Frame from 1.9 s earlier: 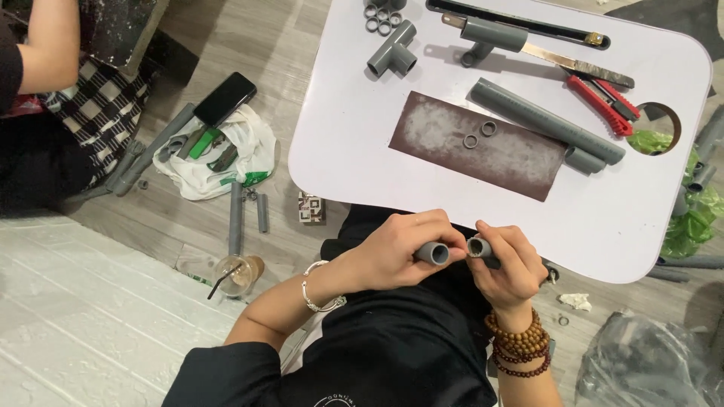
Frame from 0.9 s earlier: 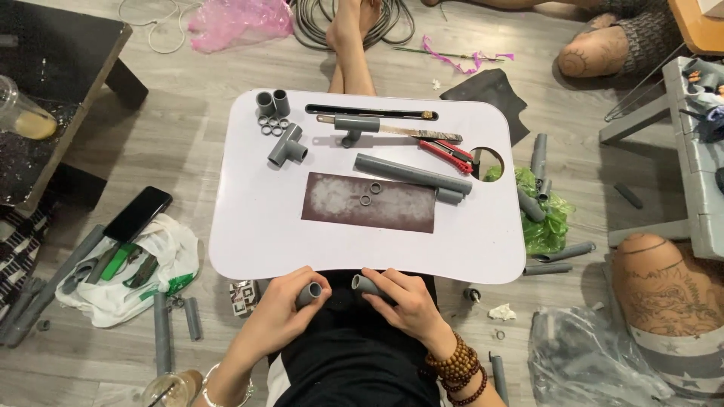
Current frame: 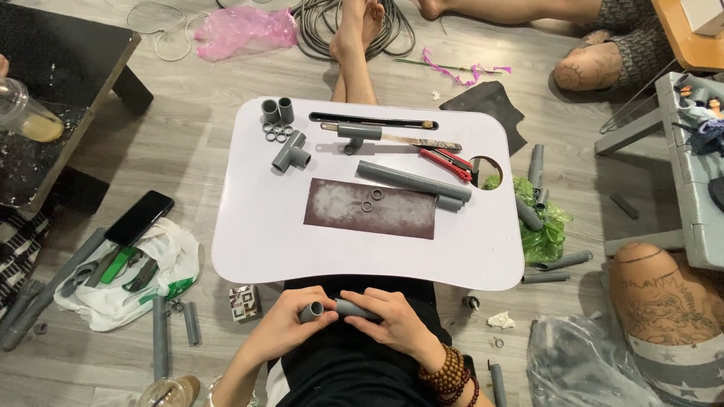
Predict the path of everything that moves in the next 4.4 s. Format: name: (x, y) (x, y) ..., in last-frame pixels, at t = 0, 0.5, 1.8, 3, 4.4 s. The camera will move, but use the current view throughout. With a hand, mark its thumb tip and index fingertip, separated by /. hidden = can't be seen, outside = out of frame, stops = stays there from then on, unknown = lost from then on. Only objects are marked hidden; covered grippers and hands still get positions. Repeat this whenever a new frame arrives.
short gray PVC pipe: (356, 310) (365, 315) (366, 316) stops
left hand: (336, 316)/(337, 314) (336, 323)/(339, 319) (344, 325)/(348, 309) stops
right hand: (349, 320)/(340, 292) (356, 328)/(346, 305) (364, 324)/(350, 315) stops

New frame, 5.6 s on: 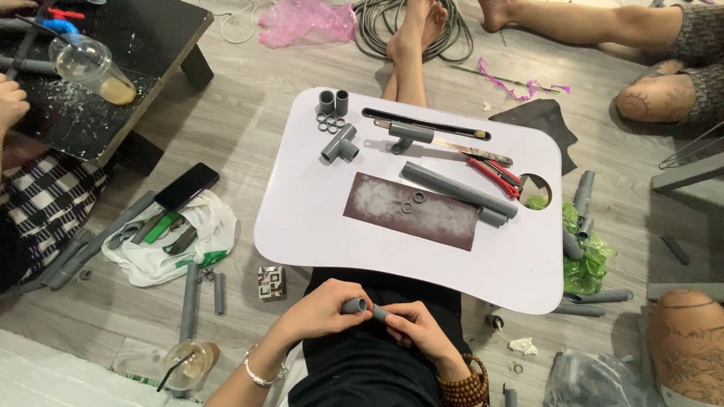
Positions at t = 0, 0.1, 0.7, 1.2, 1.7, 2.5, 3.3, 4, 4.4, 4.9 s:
short gray PVC pipe: (353, 306) (354, 307) (353, 309) (350, 309) (352, 315) (356, 279) (355, 276) (358, 277) (345, 296) (362, 245)
short gray PVC pipe: (386, 317) (386, 317) (385, 321) (385, 322) (385, 319) (413, 298) (414, 298) (415, 298) (396, 304) (457, 240)
left hand: (367, 318)/(366, 315) (368, 318)/(368, 316) (367, 325)/(367, 321) (367, 324)/(363, 320) (367, 329)/(373, 318) (363, 287)/(363, 282) (364, 283)/(358, 275) (364, 284)/(358, 278) (366, 296)/(354, 302) (388, 189)/(381, 208)
right hand: (387, 317)/(372, 314) (387, 317)/(373, 313) (389, 321)/(373, 318) (388, 321)/(372, 320) (389, 318)/(374, 319) (419, 291)/(406, 296) (421, 288)/(406, 296) (421, 287)/(408, 297) (393, 314)/(386, 297) (448, 245)/(451, 226)

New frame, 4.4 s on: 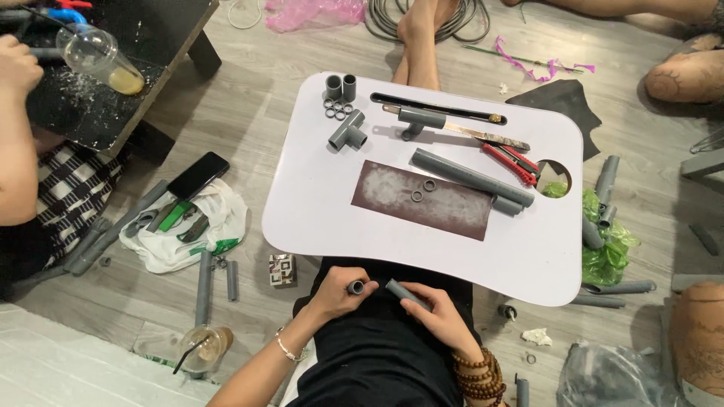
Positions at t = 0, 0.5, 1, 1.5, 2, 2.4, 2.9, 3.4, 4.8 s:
short gray PVC pipe: (355, 287) (372, 237) (392, 175) (395, 173) (397, 176) (401, 180) stops
short gray PVC pipe: (407, 296) (471, 232) (450, 209) (446, 202) (446, 203) (448, 204) (454, 202) (456, 201) (462, 205)
left hand: (376, 288)/(364, 293) (398, 179)/(391, 199) (424, 165)/(415, 179) (419, 155)/(419, 184) (422, 159)/(420, 187) (426, 166)/(420, 190) (430, 171)/(419, 189) stops
right hand: (404, 305)/(397, 289) (461, 238)/(464, 218) (440, 212)/(449, 199) (429, 198)/(427, 197) (417, 189)/(417, 193) (428, 187)/(423, 193) (436, 185)/(430, 192) (436, 185)/(431, 192) (444, 187)/(439, 194)

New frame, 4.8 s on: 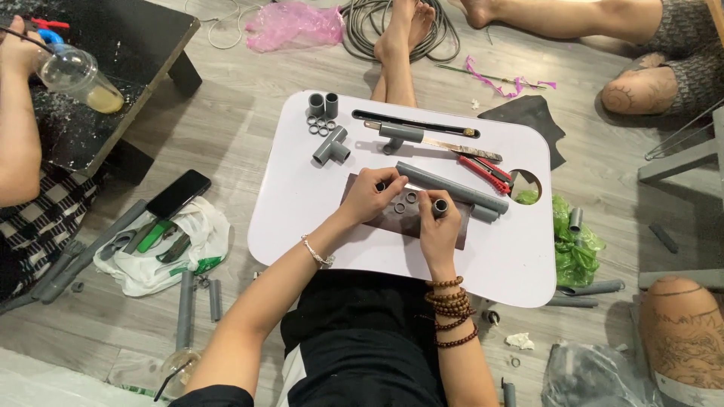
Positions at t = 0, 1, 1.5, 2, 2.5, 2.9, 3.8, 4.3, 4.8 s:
short gray PVC pipe: (439, 208) hidden hidden hidden hidden hidden hidden hidden (469, 215)
right hand: (422, 192)/(417, 199) (440, 188)/(419, 204) (418, 178)/(403, 207) (416, 185)/(403, 215) (429, 189)/(417, 218) (468, 195)/(451, 223) (471, 196)/(451, 220) (469, 196)/(450, 220) (465, 196)/(450, 221)

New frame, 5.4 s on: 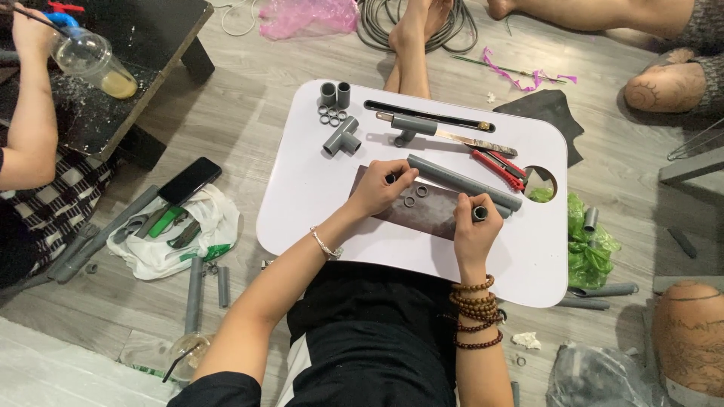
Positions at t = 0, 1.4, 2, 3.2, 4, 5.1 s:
short gray PVC pipe: (390, 179) (392, 177) (408, 198) (394, 198) (387, 195) (379, 168)
left hand: (419, 169)/(407, 188) (421, 169)/(409, 187) (431, 188)/(415, 204) (419, 185)/(409, 207) (414, 182)/(404, 206) (403, 156)/(400, 184)

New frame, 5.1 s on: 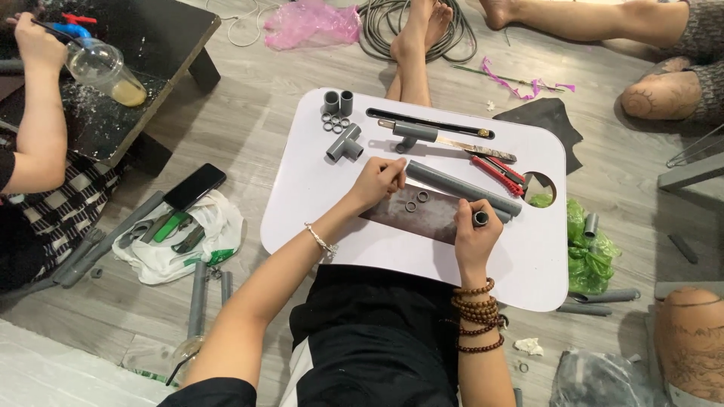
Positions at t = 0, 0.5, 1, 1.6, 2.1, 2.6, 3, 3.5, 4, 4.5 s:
short gray PVC pipe: (381, 173) (395, 198) (364, 172) (405, 197) (389, 200) (380, 194) (397, 198) (408, 202) (403, 200) (381, 197)
left hand: (405, 161)/(402, 189) (418, 187)/(408, 210) (386, 159)/(387, 186) (420, 188)/(406, 211) (413, 191)/(397, 213) (402, 181)/(394, 207) (414, 187)/(400, 210) (425, 192)/(406, 212) (422, 193)/(403, 211) (408, 186)/(393, 210)

